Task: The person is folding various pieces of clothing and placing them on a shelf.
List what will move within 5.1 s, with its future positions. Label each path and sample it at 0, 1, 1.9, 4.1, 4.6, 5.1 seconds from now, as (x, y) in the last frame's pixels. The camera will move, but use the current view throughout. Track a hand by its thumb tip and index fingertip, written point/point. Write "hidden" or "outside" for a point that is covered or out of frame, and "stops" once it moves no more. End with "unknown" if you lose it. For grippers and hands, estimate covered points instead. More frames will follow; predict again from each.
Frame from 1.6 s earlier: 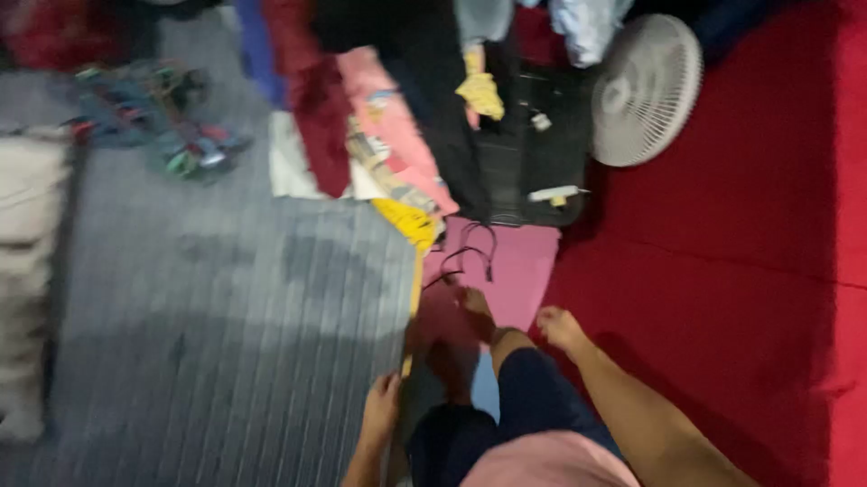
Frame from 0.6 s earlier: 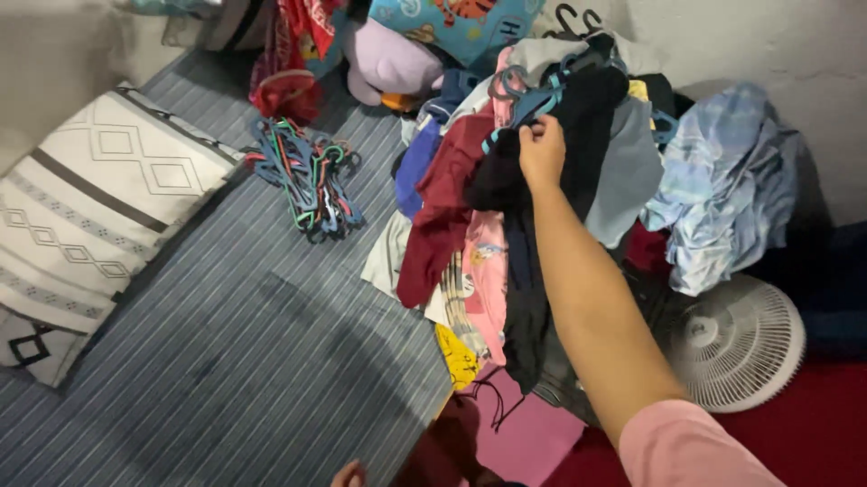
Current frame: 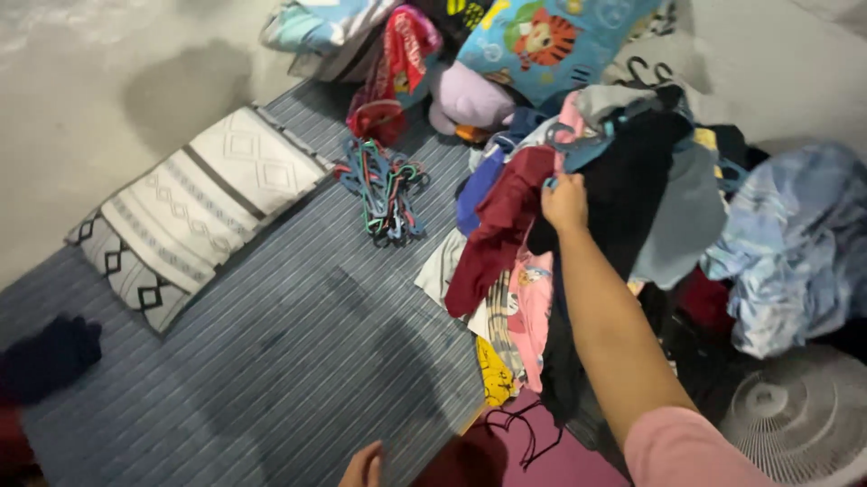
black t-shirt: (623, 183) outside (317, 437) (481, 444) (550, 440) (612, 437)
blue plastic hanger: (588, 139) outside (321, 304) (331, 173) stops
small white tube-shaped item: (643, 415) (643, 415) (643, 415) (643, 415) (651, 407) (679, 432)
left hand: (375, 454)/(377, 442) outside (265, 459)/(256, 469) (469, 475)/(463, 476) unknown
right hand: (547, 185)/(556, 175) outside (352, 314)/(344, 311) (613, 435)/(616, 430) (658, 394)/(662, 398) (683, 441)/(686, 428)

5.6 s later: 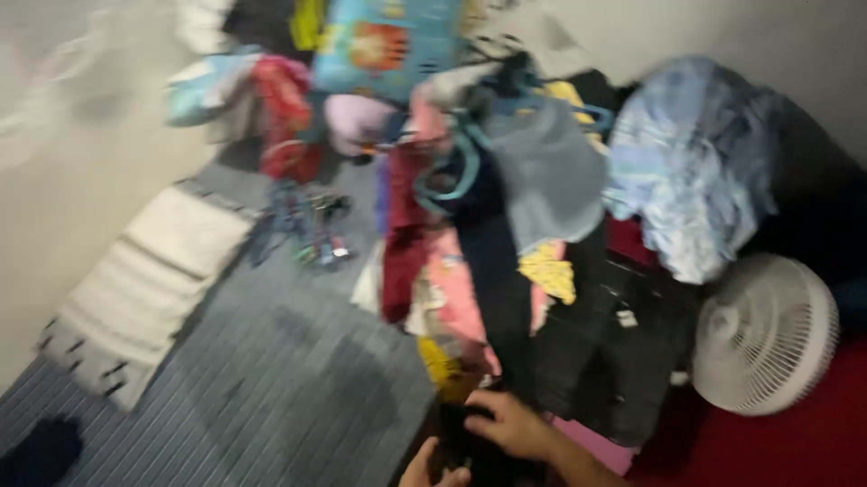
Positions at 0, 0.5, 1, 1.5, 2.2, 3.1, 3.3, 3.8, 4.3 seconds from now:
black t-shirt: (467, 444) outside outside outside outside outside outside outside outside
left hand: (460, 473)/(451, 446) outside outside outside outside outside outside outside outside
right hand: (469, 428)/(463, 414) (339, 437)/(323, 430) (219, 476)/(192, 486) (359, 481)/(353, 478) (300, 443)/(310, 434) (273, 422)/(275, 418) (269, 463)/(269, 470) (221, 476)/(216, 468) outside

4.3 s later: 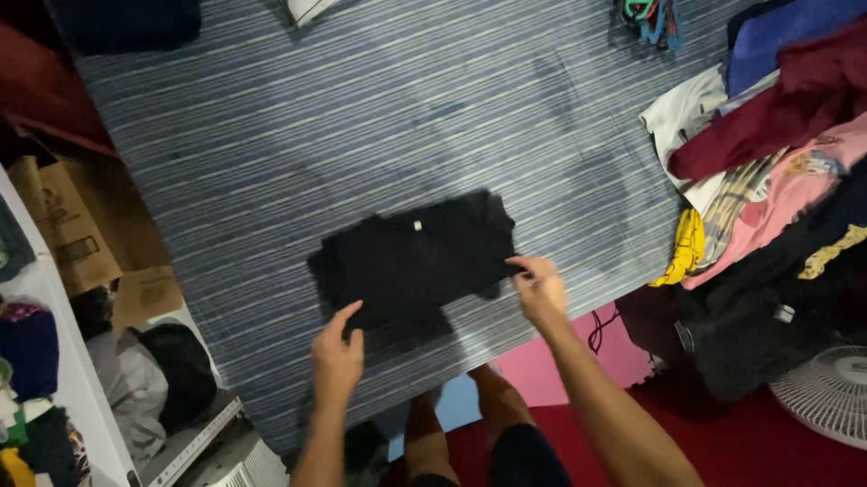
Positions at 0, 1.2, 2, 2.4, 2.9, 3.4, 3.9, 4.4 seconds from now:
black t-shirt: (415, 260) (424, 248) (424, 250) (422, 249) (412, 247) (386, 281) (309, 396) hidden
left hand: (353, 330)/(355, 299) (343, 281)/(335, 280) (353, 272)/(344, 244) (356, 272)/(339, 254) (384, 274)/(372, 259) (373, 287)/(367, 275) (256, 444)/(253, 401) outside
right hand: (515, 275)/(510, 259) (502, 248)/(510, 223) (523, 250)/(532, 247) (487, 260)/(489, 253) (464, 258)/(466, 243) (430, 295)/(430, 284) (320, 349)/(299, 356) unknown

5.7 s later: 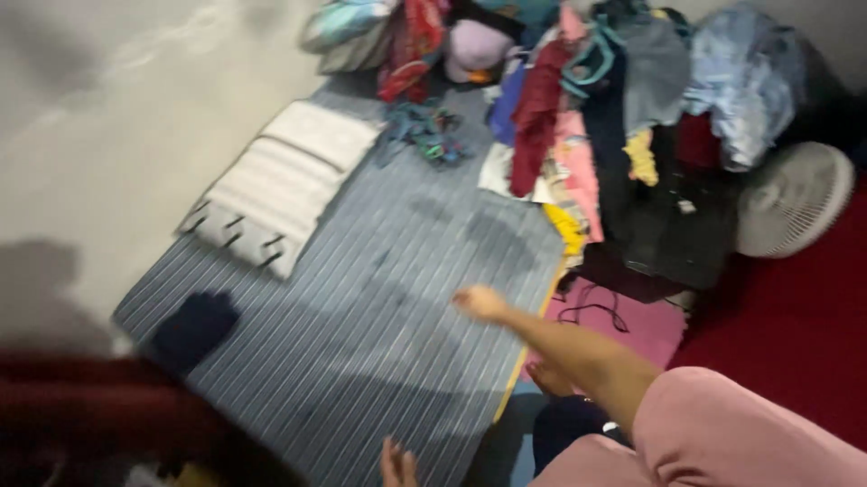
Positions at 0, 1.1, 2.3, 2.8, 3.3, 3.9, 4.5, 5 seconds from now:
navy tank top with turquoise trim: (600, 101) (547, 58) (404, 318) (345, 330) (356, 294) (331, 296) (338, 313) (356, 262)
black plastic hanger: hidden (535, 23) (310, 315) (277, 273) (267, 276) (275, 274) (321, 275) (325, 239)
left hand: (407, 464)/(393, 447) (445, 259)/(437, 250) (286, 346)/(304, 341) (259, 323)/(278, 313) (256, 315)/(258, 302) (270, 290)/(266, 284) (304, 281)/(305, 284) (352, 227)/(347, 225)
right hand: (457, 311)/(450, 304) (502, 67)/(500, 60) (422, 299)/(419, 292) (367, 302)/(356, 286) (364, 342)/(346, 344) (341, 322)/(334, 323) (362, 312)/(357, 307) (364, 228)/(360, 222)

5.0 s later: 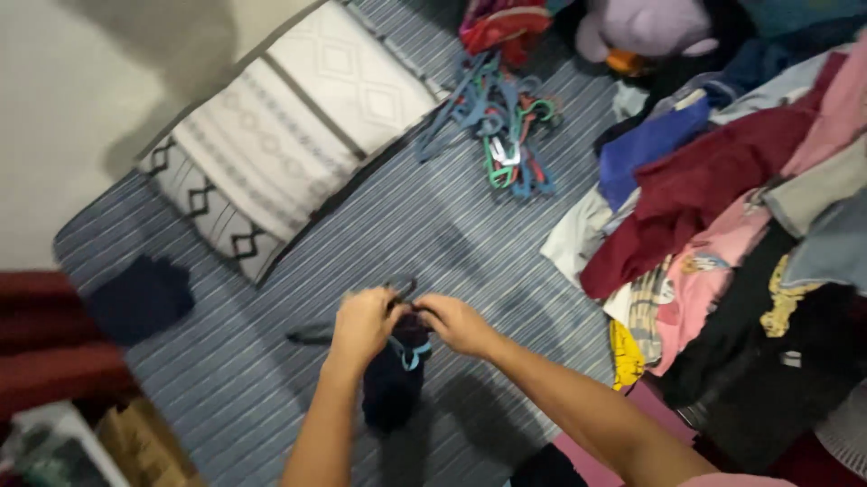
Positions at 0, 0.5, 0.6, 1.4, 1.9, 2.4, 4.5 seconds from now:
navy tank top with turquoise trim: (396, 372) (408, 309) (408, 309) hidden hidden hidden hidden
black plastic hanger: (355, 318) (460, 158) (457, 165) (467, 114) (501, 111) (507, 122) hidden
bunch of colorful hangers: (507, 129) (507, 129) (507, 129) (510, 118) (512, 125) (506, 131) (529, 68)
white patterned pillow: (291, 135) (291, 135) (291, 135) (291, 135) (291, 135) (291, 135) (354, 29)
left hand: (404, 310)/(395, 297) (432, 183)/(438, 135) (439, 172)/(453, 145) (457, 143)/(429, 142) (509, 136)/(485, 130) (508, 155)/(479, 145) (281, 16)/(315, 21)
right hand: (421, 318)/(418, 302) (474, 163)/(470, 166) (478, 161)/(467, 167) (504, 121)/(511, 119) (548, 91)/(549, 88) (553, 109)/(551, 93) (465, 27)/(464, 16)

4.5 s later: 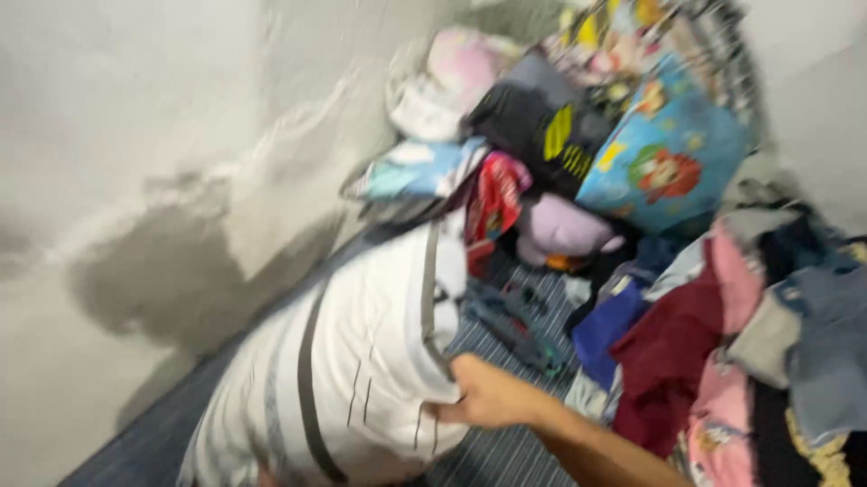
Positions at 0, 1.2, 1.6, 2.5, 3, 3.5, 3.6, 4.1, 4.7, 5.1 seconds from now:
white patterned pillow: (332, 372) hidden hidden hidden hidden (758, 354) (758, 354) hidden hidden hidden
left hand: (258, 429)/(293, 396) outside outside outside outside unknown
right hand: (430, 413)/(427, 395) outside outside outside outside outside outside outside outside outside

